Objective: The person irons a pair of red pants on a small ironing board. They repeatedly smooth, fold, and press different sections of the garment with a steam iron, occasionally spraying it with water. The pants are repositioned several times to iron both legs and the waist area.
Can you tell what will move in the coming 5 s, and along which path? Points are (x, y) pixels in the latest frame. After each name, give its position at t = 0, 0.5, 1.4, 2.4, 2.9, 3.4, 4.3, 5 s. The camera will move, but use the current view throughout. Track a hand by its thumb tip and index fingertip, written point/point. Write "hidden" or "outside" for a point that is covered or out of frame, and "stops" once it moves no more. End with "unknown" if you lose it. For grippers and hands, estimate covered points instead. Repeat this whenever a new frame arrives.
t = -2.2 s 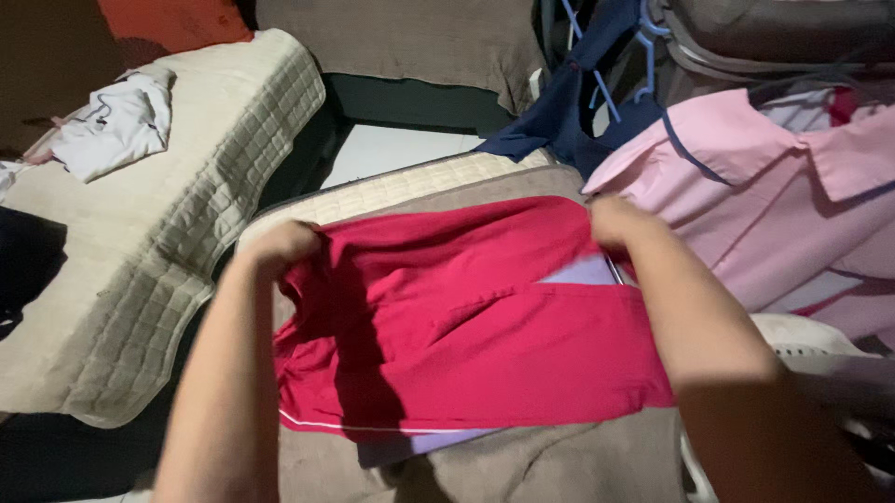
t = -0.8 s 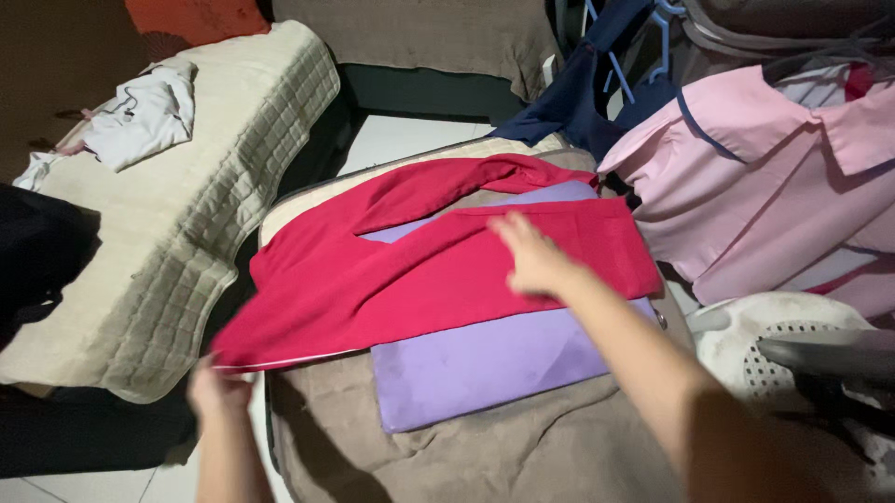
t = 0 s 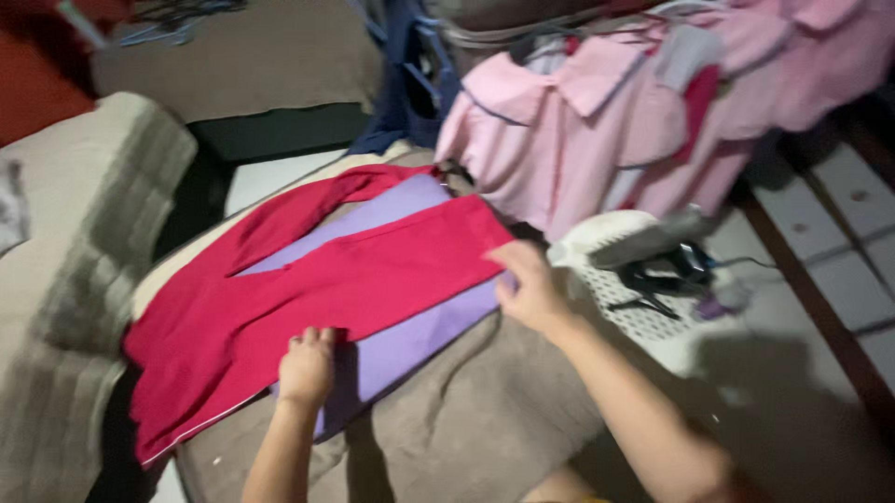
clear spray bottle: (720, 302) (727, 295) (572, 334) (555, 346) (538, 285) (457, 305) hidden (624, 277)
left hand: (322, 352)/(324, 334) (345, 354)/(347, 316) (359, 368)/(358, 317) (356, 370)/(359, 320) (355, 366)/(360, 321) (353, 360)/(359, 324) (356, 363)/(358, 330) (350, 364)/(346, 328)
right hand: (510, 281)/(504, 260) (712, 293)/(756, 275) (569, 285)/(555, 217) (555, 276)/(524, 225) (533, 297)/(535, 248) (458, 313)/(449, 263) (272, 303)/(231, 262) (608, 261)/(649, 227)

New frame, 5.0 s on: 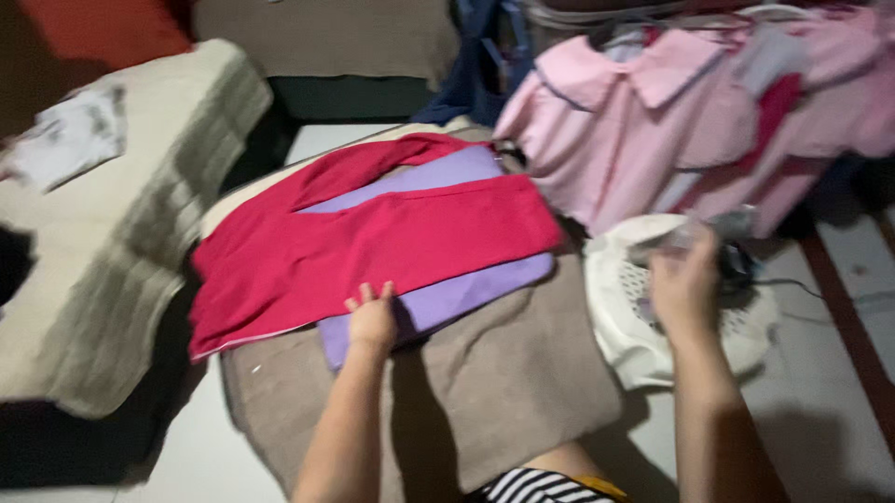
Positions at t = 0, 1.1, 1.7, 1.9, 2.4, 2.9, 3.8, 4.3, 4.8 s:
red pants: (357, 240) (357, 240) (357, 240) (357, 240) (357, 240) (355, 248) (359, 238) (343, 245) (336, 243)
clear spray bottle: (668, 265) (758, 302) (763, 318) (763, 318) (763, 318) hidden hidden hidden hidden
black and blue steam iron: (724, 249) (724, 249) (544, 220) (487, 254) (486, 241) (526, 200) (479, 189) (398, 189) (347, 222)
left hand: (383, 315)/(385, 282) (387, 328)/(385, 279) (382, 329)/(380, 284) (390, 337)/(378, 288) (383, 324)/(376, 286) (324, 227)/(315, 226) (332, 212)/(318, 205) (302, 215)/(295, 213) (292, 215)/(290, 214)
right hand: (654, 252)/(702, 225) (713, 302)/(755, 291) (545, 223)/(562, 188) (477, 258)/(457, 223) (470, 253)/(485, 221) (512, 198)/(539, 170) (465, 195)/(498, 178) (392, 201)/(412, 173) (346, 251)/(359, 224)

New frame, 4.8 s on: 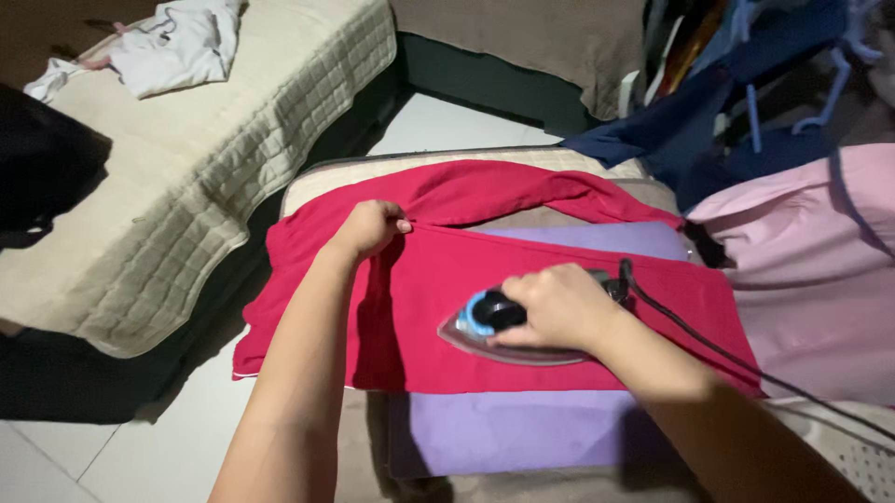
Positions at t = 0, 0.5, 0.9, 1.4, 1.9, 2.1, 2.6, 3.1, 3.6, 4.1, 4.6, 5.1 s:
red pants: (447, 272) (434, 281) (412, 264) (483, 260) (465, 266) (491, 290) (532, 303) (603, 344) (515, 311) (495, 299) (479, 278) (488, 322)
black and blue steam iron: (524, 321) (502, 267) (482, 286) (528, 340) outside outside outside outside (607, 424) (571, 365) (522, 326) (465, 291)
left hand: (408, 224)/(403, 220) (398, 219)/(398, 216) (398, 205)/(406, 203) (377, 202)/(389, 200) (568, 276)/(557, 271) (725, 380)/(708, 344) (859, 386)/(845, 367) (789, 481)/(793, 470) (382, 340)/(362, 350) (348, 349)/(337, 348) (335, 341)/(332, 335) (324, 349)/(326, 337)
right hand: (491, 336)/(513, 295) (455, 259)/(495, 235) (439, 301)/(465, 269) (488, 361)/(513, 322) outside outside outside outside (563, 437)/(591, 384) (543, 379)/(567, 335) (484, 338)/(514, 294) (411, 287)/(448, 254)

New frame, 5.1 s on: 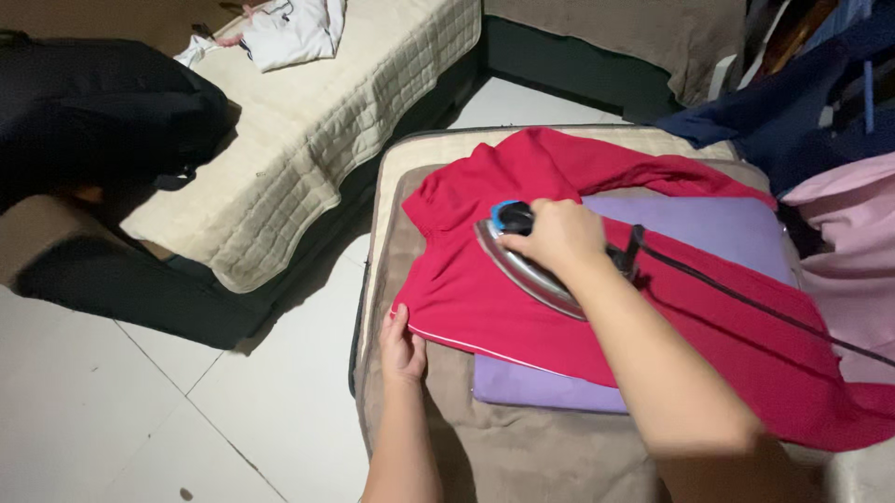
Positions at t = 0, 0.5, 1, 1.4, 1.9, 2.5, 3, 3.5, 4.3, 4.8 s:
red pants: (566, 286) (559, 267) (558, 258) (575, 262) (577, 268) (562, 262) (579, 276) (589, 281) (677, 332) (692, 333)
black and blue steam iron: (545, 258) (643, 371) (521, 327) (557, 346) (588, 344) (618, 313) (638, 277) outside outside outside
left hand: (402, 305)/(403, 295) (402, 305)/(402, 295) (397, 303)/(403, 290) (388, 304)/(397, 289) (375, 310)/(387, 295) (419, 239)/(416, 231) (404, 240)/(405, 241) (384, 235)/(386, 233) (548, 346)/(550, 317) (522, 363)/(503, 329)
right hand: (497, 249)/(532, 224) (624, 369)/(664, 331) (493, 330)/(527, 305) (487, 338)/(525, 316) (516, 343)/(548, 318) (564, 324)/(591, 293) (564, 270)/(601, 255) outside outside outside

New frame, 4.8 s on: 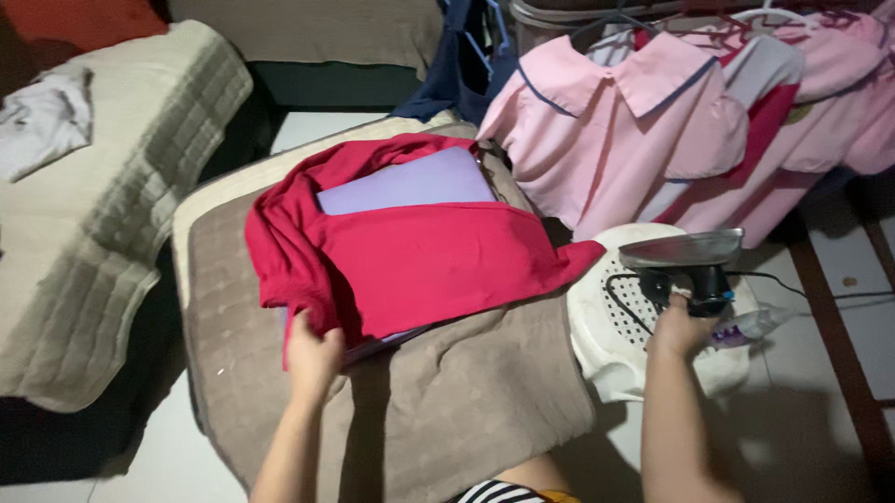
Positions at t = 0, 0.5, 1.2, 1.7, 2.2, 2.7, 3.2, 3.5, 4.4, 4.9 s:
red pants: (392, 249) (367, 329) (339, 352) (437, 442) (394, 424) (419, 238) (459, 383) (436, 284) (426, 274) (421, 283)
black and blue steam iron: (685, 268) (707, 280) stops
left hand: (330, 333)/(308, 314) (224, 472)/(223, 430) (307, 426)/(272, 379) outside/(270, 411) (34, 386)/(42, 346) outside (311, 305)/(310, 300) (334, 261)/(313, 255) (424, 318)/(419, 279) (435, 373)/(431, 351)
right hand: (676, 293)/(711, 293) (455, 375)/(435, 328) (355, 481)/(305, 419) outside (447, 159)/(426, 162) outside/(535, 3) (504, 226)/(495, 226) (426, 226)/(435, 187) (508, 283)/(507, 276) (472, 359)/(467, 325)

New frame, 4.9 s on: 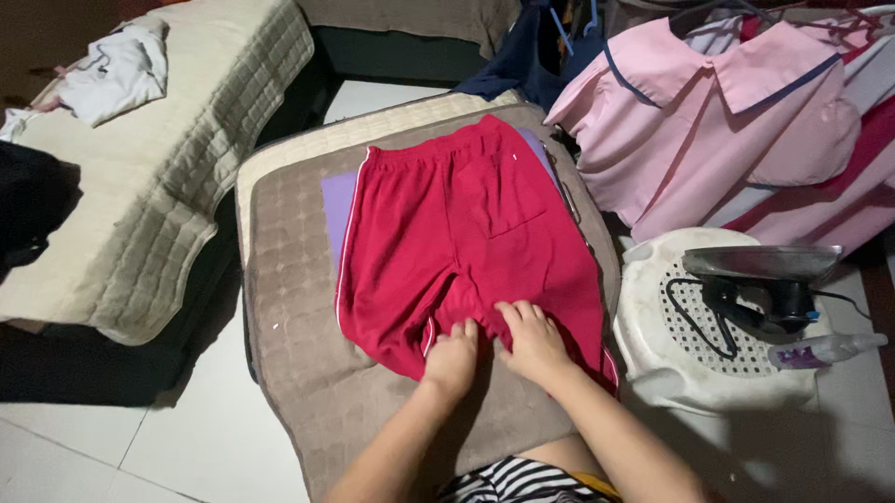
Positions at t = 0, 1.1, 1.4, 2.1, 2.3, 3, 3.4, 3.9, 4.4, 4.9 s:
red pants: (461, 258) (461, 268) (459, 256) (451, 252) (449, 252) (446, 252) (449, 242) (440, 264) (453, 257) (464, 253)
black and blue steam iron: (759, 284) (766, 289) (724, 237) (495, 238) (495, 241) (473, 194) (493, 205) (448, 165) (535, 223) (524, 156)
left hand: (465, 348)/(464, 327) (451, 300)/(458, 279) (443, 271)/(441, 263) (436, 169)/(421, 147) (432, 161)/(425, 146) (428, 137)/(422, 147) (421, 133)/(414, 135) (425, 137)/(422, 138) (473, 138)/(458, 138) (479, 116)/(470, 109)
right hand: (505, 339)/(504, 305) (748, 302)/(793, 318) (719, 242)/(744, 239) (486, 259)/(486, 219) (495, 266)/(491, 226) (472, 201)/(479, 165) (499, 226)/(510, 191) (445, 175)/(467, 165) (545, 242)/(566, 233) (530, 167)/(553, 161)

